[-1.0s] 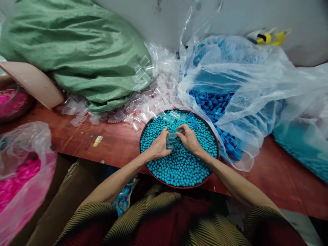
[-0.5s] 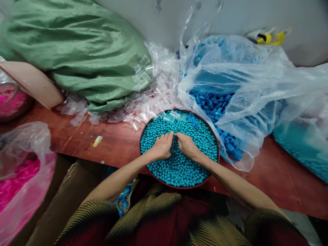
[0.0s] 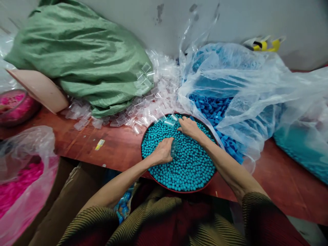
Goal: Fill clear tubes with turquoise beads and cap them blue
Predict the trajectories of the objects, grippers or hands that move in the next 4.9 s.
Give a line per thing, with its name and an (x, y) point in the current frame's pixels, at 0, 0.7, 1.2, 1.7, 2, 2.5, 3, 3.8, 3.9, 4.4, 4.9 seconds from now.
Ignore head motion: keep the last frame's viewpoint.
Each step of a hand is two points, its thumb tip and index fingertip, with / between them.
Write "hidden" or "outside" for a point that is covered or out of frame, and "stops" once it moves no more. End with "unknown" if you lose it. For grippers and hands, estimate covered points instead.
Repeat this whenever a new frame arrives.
stack of clear tubes: (173, 148) (173, 149) (172, 148) (174, 146) (175, 146) (160, 142) (162, 141) (170, 141) (173, 140) (176, 143) (175, 137)
left hand: (170, 156)/(175, 140) (171, 156)/(175, 142) (170, 156)/(173, 142) (172, 157)/(175, 140) (174, 157)/(176, 133) (158, 150)/(162, 133) (160, 150)/(164, 131) (180, 149)/(179, 133) (180, 149)/(175, 129) (174, 150)/(173, 144) (172, 147)/(173, 147)
right hand: (178, 127)/(179, 122) (183, 129)/(182, 128) (177, 132)/(175, 130) (176, 138)/(175, 137) (181, 140)/(176, 139) (195, 138)/(194, 133) (190, 125)/(189, 134) (168, 132)/(170, 126) (171, 131)/(170, 125) (188, 138)/(187, 133) (209, 100)/(211, 97)

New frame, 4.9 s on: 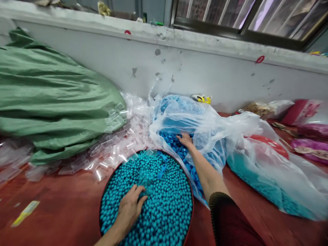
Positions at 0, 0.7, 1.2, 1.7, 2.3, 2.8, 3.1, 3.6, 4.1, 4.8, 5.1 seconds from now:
handful of blue caps: (180, 139) (163, 159) (159, 175) (150, 179) stops
clear plastic tube: hidden hidden hidden hidden (135, 197) (137, 196) (139, 196) (139, 201) (139, 206) (138, 212) (138, 212)
blue cap: hidden hidden hidden hidden hidden (157, 187) (159, 180) (143, 195) (142, 200) (139, 201) (139, 201)
left hand: (144, 194)/(146, 193) (147, 196)/(148, 192) (149, 197)/(149, 191) (145, 194)/(143, 193) (140, 195)/(137, 193) (142, 197)/(140, 193) (143, 198)/(142, 193) (145, 201)/(146, 183) (145, 201)/(147, 190) (146, 201)/(145, 194) (145, 202)/(145, 193)
right hand: (177, 136)/(179, 133) (165, 156)/(164, 153) (165, 168)/(169, 167) (162, 181)/(162, 179) (153, 185)/(161, 180) (161, 189)/(159, 184) (159, 183)/(157, 176) (149, 194)/(145, 194) (152, 196)/(148, 183) (137, 224)/(141, 191) (137, 222)/(142, 190)

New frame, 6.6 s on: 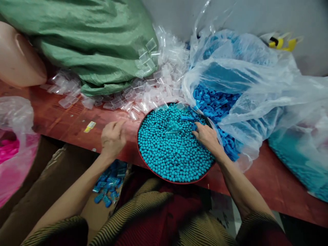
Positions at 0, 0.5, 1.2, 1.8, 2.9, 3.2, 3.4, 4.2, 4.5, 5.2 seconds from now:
clear plastic tube: (111, 145) (110, 135) stops
blue cap: (114, 139) (113, 129) stops
clear plastic tube: hidden (174, 134) (176, 137) (176, 135) (173, 137) (174, 136) (175, 137) (163, 140) (125, 132) (121, 132)
blue cap: hidden hidden (193, 126) (179, 133) (175, 135) (175, 134) (177, 133) (165, 135) (128, 127) (124, 126)
left hand: (126, 128)/(126, 121) (174, 139)/(173, 136) (179, 142)/(180, 137) (178, 139)/(179, 136) (176, 138)/(177, 133) (176, 138)/(177, 129) (177, 139)/(178, 126) (163, 137)/(164, 133) (127, 128)/(125, 121) (174, 133)/(171, 126)
right hand: (193, 131)/(195, 127) (193, 137)/(191, 136) (192, 127)/(197, 124) (181, 136)/(175, 129) (181, 142)/(174, 134) (180, 134)/(176, 123) (172, 147)/(174, 127) (164, 150)/(167, 133) (207, 133)/(202, 130) (196, 141)/(190, 141)

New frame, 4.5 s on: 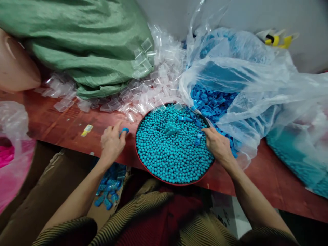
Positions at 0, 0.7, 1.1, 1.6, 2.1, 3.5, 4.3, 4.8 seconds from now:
clear plastic tube: (122, 135) (116, 135) stops
clear plastic tube: hidden (170, 130) (172, 131) (173, 134) (175, 134) (173, 138) (172, 142) (121, 136)
blue cap: hidden hidden hidden (192, 131) (180, 130) (175, 134) (172, 136) (124, 131)
left hand: (124, 131)/(122, 124) (172, 134)/(169, 127) (174, 135)/(173, 132) (175, 138)/(175, 133) (176, 136)/(177, 132) (175, 136)/(177, 131) (177, 138)/(176, 135) (129, 129)/(127, 121)
right hand: (205, 133)/(200, 130) (194, 141)/(188, 141) (189, 135)/(192, 131) (194, 137)/(190, 131) (180, 131)/(176, 125) (182, 133)/(178, 125) (165, 151)/(169, 131) (187, 122)/(187, 117)

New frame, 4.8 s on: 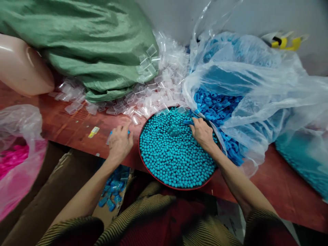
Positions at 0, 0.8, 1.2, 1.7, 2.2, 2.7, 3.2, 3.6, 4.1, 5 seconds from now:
clear plastic tube: (126, 137) (123, 144) stops
clear plastic tube: hidden hidden (176, 132) (176, 132) (175, 133) (177, 135) (177, 139) (176, 138) (176, 143) (131, 145)
blue cap: hidden hidden hidden (200, 129) (186, 130) (180, 132) (179, 136) (178, 133) (176, 137) (134, 139)
left hand: (133, 131)/(132, 124) (177, 134)/(176, 130) (178, 136)/(178, 133) (176, 133)/(178, 132) (176, 135)/(176, 134) (180, 138)/(180, 127) (179, 138)/(179, 133) (178, 139)/(179, 129) (180, 139)/(179, 136) (171, 130)/(172, 123)
right hand: (191, 125)/(191, 119) (202, 127)/(202, 124) (191, 134)/(192, 126) (198, 132)/(195, 125) (187, 132)/(184, 129) (184, 134)/(181, 135) (183, 142)/(180, 140) (181, 137)/(178, 128) (170, 151)/(174, 134) (195, 127)/(196, 122)

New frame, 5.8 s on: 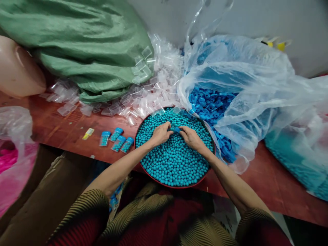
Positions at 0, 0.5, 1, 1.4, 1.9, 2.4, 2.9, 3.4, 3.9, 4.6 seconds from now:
clear plastic tube: (171, 130) (174, 129) (174, 132) (174, 136) (171, 137) (173, 141) (168, 145) (146, 136) (126, 128) (126, 128)
blue cap: (176, 130) (177, 127) (176, 130) (176, 134) (173, 134) (173, 135) (167, 139) (145, 131) (125, 123) (125, 123)
left hand: (172, 132)/(172, 130) (176, 131)/(176, 126) (175, 134)/(177, 124) (177, 138)/(177, 127) (175, 138)/(173, 130) (177, 139)/(176, 131) (172, 141)/(170, 138) (131, 127)/(129, 120) (173, 127)/(174, 121) (175, 133)/(177, 130)
right hand: (180, 132)/(176, 129) (180, 128)/(175, 127) (181, 131)/(175, 131) (180, 136)/(175, 138) (179, 131)/(178, 122) (168, 151)/(172, 129) (162, 155)/(165, 134) (185, 127)/(182, 125) (189, 123)/(188, 121) (187, 131)/(188, 133)

